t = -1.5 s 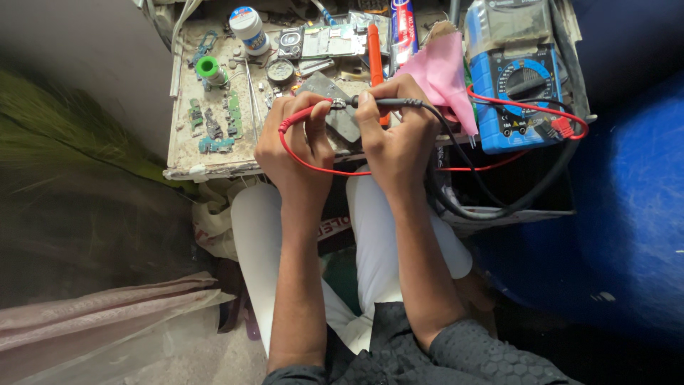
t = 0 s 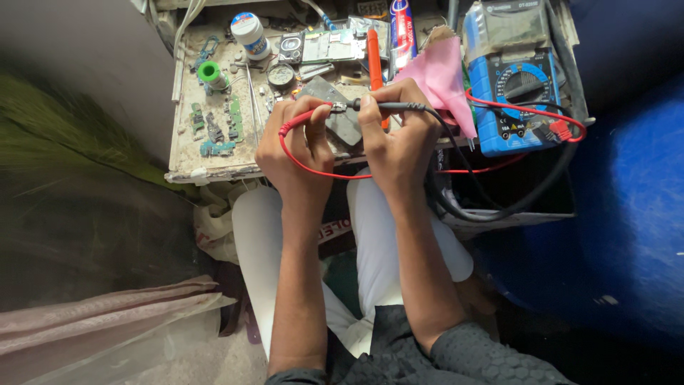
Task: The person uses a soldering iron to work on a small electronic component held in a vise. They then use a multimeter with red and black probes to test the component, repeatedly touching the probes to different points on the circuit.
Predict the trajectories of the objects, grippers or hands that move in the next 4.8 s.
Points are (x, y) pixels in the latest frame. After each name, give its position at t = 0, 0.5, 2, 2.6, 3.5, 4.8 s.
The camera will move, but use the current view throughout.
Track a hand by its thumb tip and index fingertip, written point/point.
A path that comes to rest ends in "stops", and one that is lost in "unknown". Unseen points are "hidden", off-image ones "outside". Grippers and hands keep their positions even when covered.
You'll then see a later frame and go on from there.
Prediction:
red multimeter probe: (301, 119) (273, 125) (281, 130) (281, 130) (300, 127) (295, 126)
black multimeter probe: (391, 106) (393, 103) (373, 112) (395, 106) stops
left hand: (324, 102)/(320, 108) (290, 105)/(293, 105) (296, 110)/(298, 116) (297, 112)/(299, 116) (320, 110)/(317, 114) (315, 107)/(312, 112)
right hand: (367, 98)/(374, 103) (370, 96)/(375, 100) (348, 106)/(357, 108) (365, 97)/(369, 102) (373, 98)/(378, 105) (376, 97)/(381, 106)

